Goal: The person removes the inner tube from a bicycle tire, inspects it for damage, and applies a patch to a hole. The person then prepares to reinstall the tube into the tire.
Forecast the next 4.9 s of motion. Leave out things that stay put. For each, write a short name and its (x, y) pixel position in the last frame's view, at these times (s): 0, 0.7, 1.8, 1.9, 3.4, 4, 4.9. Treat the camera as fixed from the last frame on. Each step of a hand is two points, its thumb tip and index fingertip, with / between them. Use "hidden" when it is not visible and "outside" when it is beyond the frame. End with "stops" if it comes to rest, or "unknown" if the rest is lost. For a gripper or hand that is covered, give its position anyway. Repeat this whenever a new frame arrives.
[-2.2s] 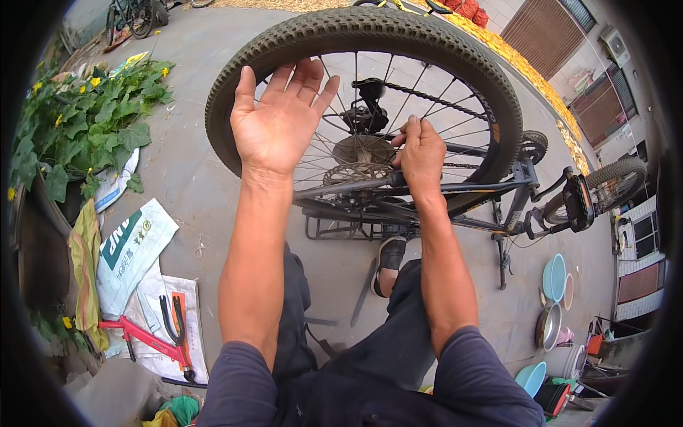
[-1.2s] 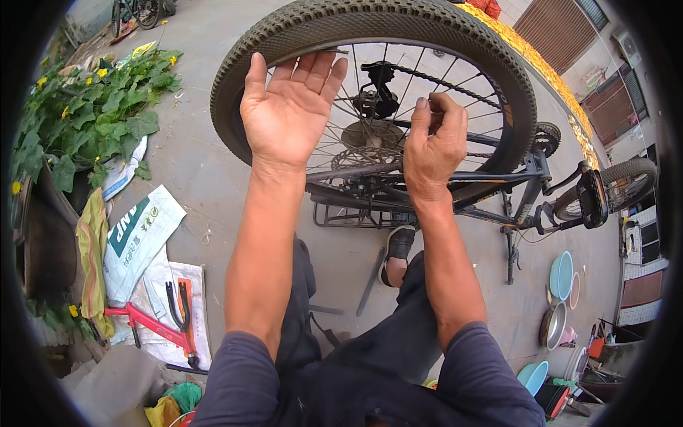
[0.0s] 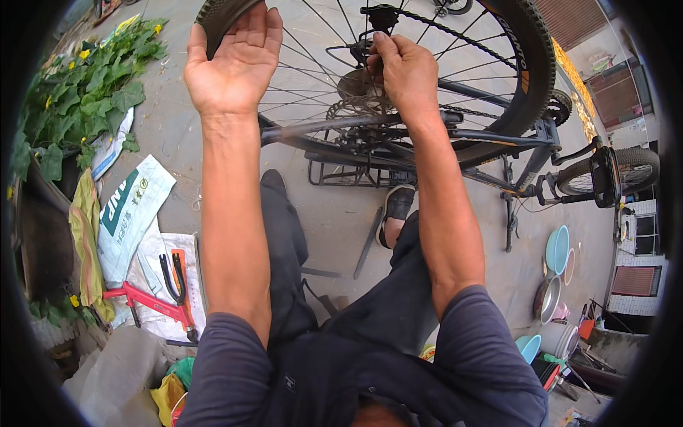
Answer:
bicycle rear wheel with knobby black tire: (374, 66) (380, 68) (374, 88) (375, 89) (377, 52) (381, 53) (375, 57)
left hand: (191, 31)/(229, 4) (204, 1)/outside (199, 8)/outside (200, 8)/outside (207, 13)/outside outside (206, 11)/outside
right hand: (376, 35)/(371, 53) (412, 43)/(398, 58) (345, 40)/(358, 54) (348, 40)/(360, 53) (349, 49)/(363, 51) (378, 34)/(384, 56) (382, 33)/(387, 57)

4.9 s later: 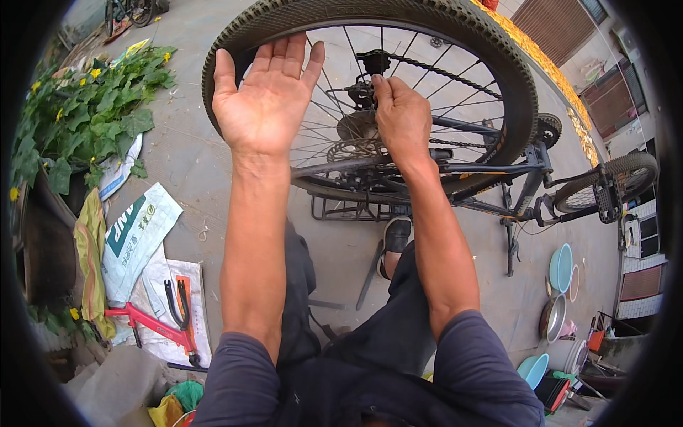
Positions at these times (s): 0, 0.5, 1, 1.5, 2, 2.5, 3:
bicycle rear wheel with knobby black tire: (369, 101) (384, 101) (382, 92) (380, 90) (378, 92) (377, 96) (380, 105)
left hand: (216, 56)/(270, 24) (299, 23)/(362, 11) (310, 17)/(377, 7) (240, 34)/(303, 8) (290, 29)/(344, 18) (229, 28)/(298, 4) (234, 32)/outside
right hand: (376, 76)/(382, 98) (413, 87)/(409, 104) (360, 74)/(363, 76) (366, 63)/(368, 82) (388, 61)/(383, 81) stops

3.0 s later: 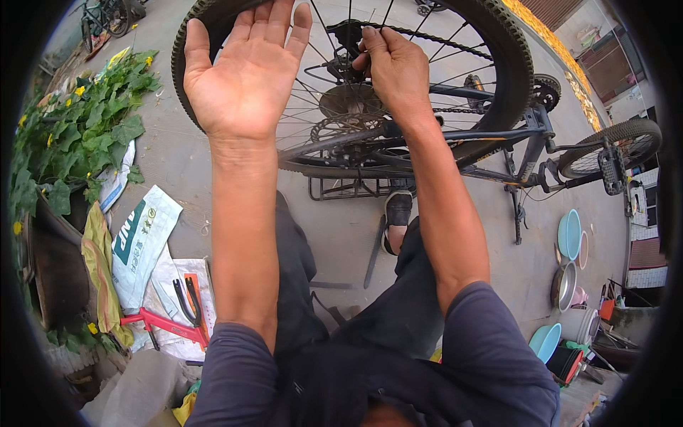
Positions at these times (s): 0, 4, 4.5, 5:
bicycle rear wheel with knobby black tire: (354, 77) (362, 89) stops
right hand: (364, 30)/(362, 50) (286, 64)/(278, 54) (293, 40)/(305, 24) (317, 32)/(356, 30)

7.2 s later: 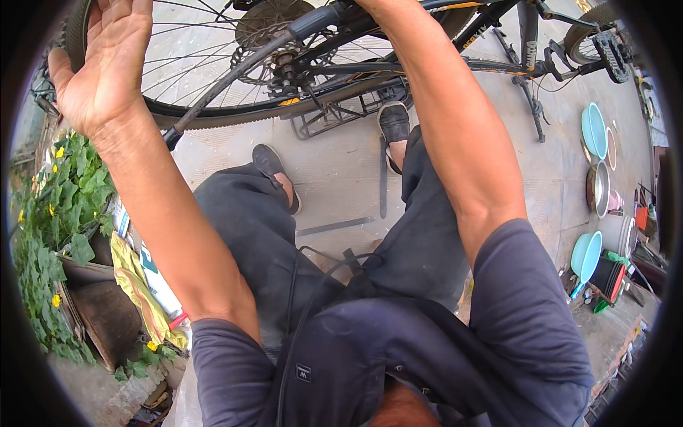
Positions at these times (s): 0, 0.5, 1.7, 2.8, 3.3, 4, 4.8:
bicycle rear wheel with knobby black tire: (261, 27) (263, 31) (258, 2) (269, 28) (281, 35) (280, 28) (266, 16)

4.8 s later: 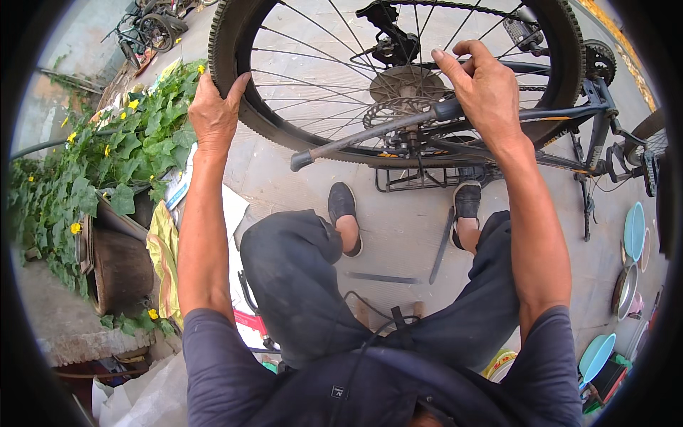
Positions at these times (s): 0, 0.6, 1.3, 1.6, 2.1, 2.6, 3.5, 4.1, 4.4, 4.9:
bicycle rear wheel with knobby black tire: (395, 73) (391, 79) (399, 92) (396, 95) (400, 103) (397, 104) (390, 102) (389, 98) (383, 98) (389, 96)
left hand: (246, 75)/(220, 82) (251, 124)/(243, 112) (258, 122)/(249, 115) (258, 123)/(252, 116) (244, 117)/(234, 111) (262, 115)/(240, 111) (257, 126)/(248, 114) (251, 108)/(221, 106) (290, 138)/(270, 134) (253, 124)/(245, 118)
right hand: (436, 55)/(456, 56) (425, 54)/(438, 60) (276, 152)/(280, 127) (269, 152)/(267, 132) (348, 169)/(350, 162) (343, 170)/(341, 170) (352, 170)/(349, 165) (341, 176)/(345, 168) (307, 169)/(310, 168) (303, 164)/(301, 154)

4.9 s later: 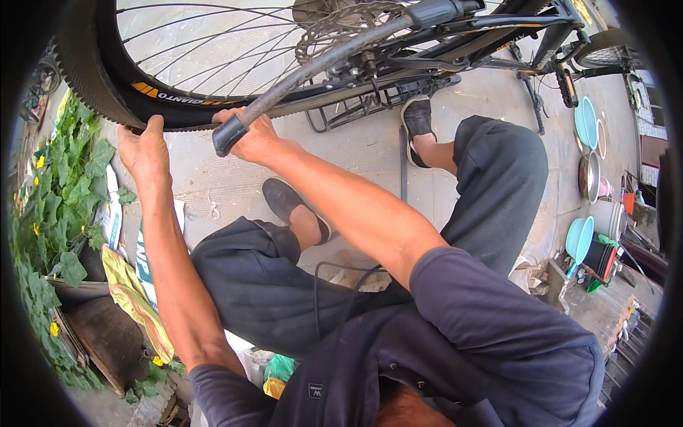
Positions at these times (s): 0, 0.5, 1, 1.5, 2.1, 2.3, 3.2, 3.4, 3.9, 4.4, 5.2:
left hand: (154, 113)/(143, 111) (141, 111)/(131, 107) (147, 85)/(108, 108) (172, 114)/(155, 121) (171, 120)/(156, 113) (168, 120)/(154, 114) (195, 110)/(169, 120) (180, 107)/(153, 119) (141, 112)/(123, 113) (179, 106)/(149, 119) (133, 104)/(104, 107)
right hand: (227, 135)/(221, 124) (290, 125)/(285, 124) (271, 131)/(268, 132) (195, 136)/(192, 133) (209, 147)/(210, 120) (213, 145)/(208, 119) (216, 135)/(220, 127) (191, 135)/(194, 122) (229, 130)/(228, 119) (241, 125)/(243, 123) (264, 127)/(263, 118)

